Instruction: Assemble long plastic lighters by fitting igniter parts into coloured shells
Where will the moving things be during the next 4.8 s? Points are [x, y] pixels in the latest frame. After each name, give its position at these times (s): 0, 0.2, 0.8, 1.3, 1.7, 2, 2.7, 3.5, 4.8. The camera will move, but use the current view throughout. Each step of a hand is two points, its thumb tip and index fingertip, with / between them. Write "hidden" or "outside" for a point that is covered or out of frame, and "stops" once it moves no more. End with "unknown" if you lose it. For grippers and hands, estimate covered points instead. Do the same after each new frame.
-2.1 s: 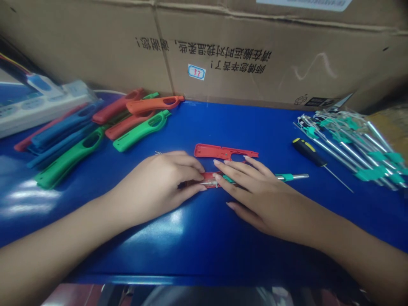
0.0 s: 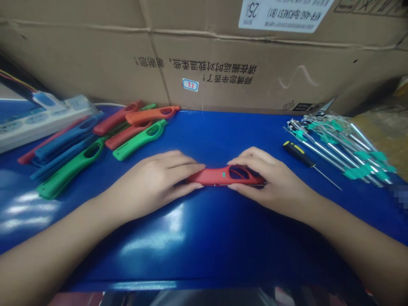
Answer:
red lighter shell with igniter and metal tube: [215, 183] [214, 183] [214, 183] [215, 177] [215, 177] [214, 184] [210, 188] [198, 161] [210, 183]
red lighter shell cover half: [218, 175] [216, 176] [215, 177] [215, 173] [215, 171] [213, 175] [210, 184] [198, 157] [209, 179]
left hand: [200, 186]/[205, 172] [199, 185]/[204, 173] [198, 184]/[202, 173] [200, 184]/[200, 174] [203, 182]/[203, 177] [211, 169]/[191, 201] [209, 202]/[217, 190] [193, 173]/[198, 165] [205, 196]/[210, 184]
right hand: [233, 183]/[228, 168] [228, 185]/[226, 172] [232, 185]/[226, 171] [233, 181]/[233, 175] [237, 177]/[237, 174] [227, 205]/[218, 174] [239, 189]/[242, 188] [264, 154]/[258, 146] [242, 184]/[239, 182]

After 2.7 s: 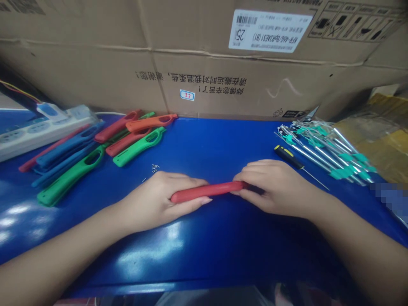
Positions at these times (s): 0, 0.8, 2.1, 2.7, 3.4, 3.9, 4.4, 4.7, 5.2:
red lighter shell with igniter and metal tube: [207, 190] [195, 165] [207, 185] [204, 181] [213, 177] [212, 179] [213, 188] [215, 201] [210, 203]
red lighter shell cover half: [207, 187] [195, 162] [207, 182] hidden hidden hidden hidden hidden hidden
black and yellow screwdriver: [295, 162] [295, 162] [295, 162] [295, 162] [295, 162] [285, 149] [303, 123] [142, 192] [128, 196]
left hand: [206, 202]/[213, 192] [191, 176]/[196, 169] [202, 198]/[207, 187] [206, 190]/[202, 181] [195, 186]/[201, 173] [193, 186]/[201, 174] [190, 196]/[202, 185] [196, 209]/[207, 196] [192, 213]/[204, 198]
right hand: [234, 191]/[237, 190] [256, 158]/[251, 151] [236, 186]/[234, 184] [239, 180]/[235, 178] [250, 175]/[246, 175] [272, 147]/[271, 139] [281, 123]/[298, 107] [185, 176]/[182, 174] [173, 180]/[170, 182]

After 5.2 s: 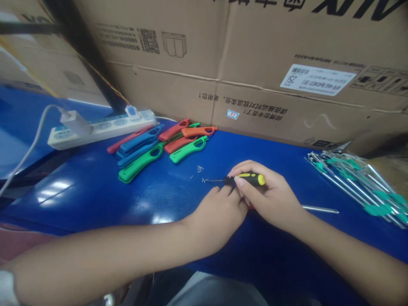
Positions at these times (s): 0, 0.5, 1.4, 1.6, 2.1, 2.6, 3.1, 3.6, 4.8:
red lighter shell with igniter and metal tube: [250, 207] [250, 200] [258, 193] [258, 193] [258, 193] [258, 193] [258, 193] [263, 193] [276, 188]
black and yellow screwdriver: [237, 180] [234, 169] [249, 156] [253, 157] [260, 157] [261, 157] [262, 158] [300, 169] [300, 176]
small silver screw: [203, 180] [204, 172] [209, 164] [210, 162] [210, 161] [215, 162] [216, 162] [244, 171] [249, 190]
left hand: [232, 211]/[242, 202] [235, 203]/[239, 195] [221, 171]/[220, 168] [210, 170]/[213, 150] [206, 164]/[213, 154] [198, 165]/[207, 157] [198, 165]/[206, 160] [245, 187]/[243, 173] [248, 193]/[251, 194]
right hand: [238, 179]/[233, 180] [232, 168]/[230, 168] [252, 149]/[245, 154] [257, 147]/[251, 152] [263, 146]/[258, 153] [263, 147]/[259, 154] [264, 147]/[259, 154] [310, 157]/[307, 164] [307, 165]/[309, 172]

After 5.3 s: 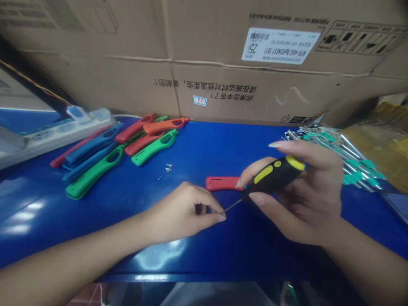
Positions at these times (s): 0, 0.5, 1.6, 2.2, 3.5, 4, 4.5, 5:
red lighter shell with igniter and metal tube: [229, 183] [229, 183] [229, 183] [237, 191] [229, 197] [230, 196] [229, 196] [234, 197]
black and yellow screwdriver: [265, 181] [272, 177] [276, 173] [278, 170] [258, 186] [260, 186] [256, 184] [253, 183]
small silver screw: [222, 213] [225, 212] [228, 208] [224, 198] hidden hidden hidden hidden
left hand: [225, 222]/[227, 222] [229, 220]/[232, 205] [230, 220]/[231, 197] [224, 203]/[229, 184] [226, 206]/[229, 196] stops
right hand: [249, 201]/[274, 150] [253, 196]/[294, 151] [256, 192]/[303, 142] [250, 183]/[295, 140] [236, 194]/[235, 185] [244, 191]/[248, 176] unknown

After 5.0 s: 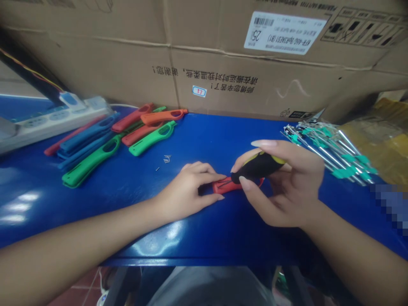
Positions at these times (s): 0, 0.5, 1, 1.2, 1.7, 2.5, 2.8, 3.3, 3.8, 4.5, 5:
red lighter shell with igniter and metal tube: [231, 184] [234, 184] [235, 187] [235, 186] [252, 184] [256, 182] stops
black and yellow screwdriver: [251, 170] [245, 160] [248, 163] [237, 154] [250, 145] [273, 157] [271, 157] [269, 158] [261, 152] [265, 156] [268, 159]
left hand: [223, 197]/[226, 187] [223, 197]/[227, 183] [223, 198]/[228, 181] [225, 199]/[227, 183] [236, 193]/[239, 180] [241, 197]/[245, 181] stops
right hand: [243, 187]/[260, 145] [241, 174]/[247, 124] [236, 169]/[242, 130] [241, 162]/[229, 124] [243, 143]/[239, 121] [259, 159]/[257, 131] [260, 160]/[253, 139] [280, 154]/[253, 133] [262, 149]/[249, 130] [269, 143]/[257, 132] [265, 156]/[255, 135]

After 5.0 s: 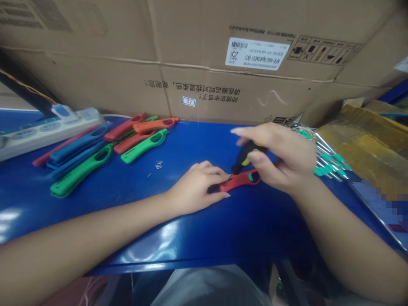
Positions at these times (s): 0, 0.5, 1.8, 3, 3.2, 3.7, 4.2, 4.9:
black and yellow screwdriver: [244, 158] [238, 152] [246, 157] [246, 160] [240, 156] [247, 157] [242, 162] [249, 155]
right hand: [241, 156]/[231, 138] [244, 154]/[224, 130] [233, 163]/[231, 148] [235, 166]/[229, 153] [245, 155]/[226, 141] [237, 160]/[229, 146] [253, 159]/[229, 151] [239, 157]/[236, 145]

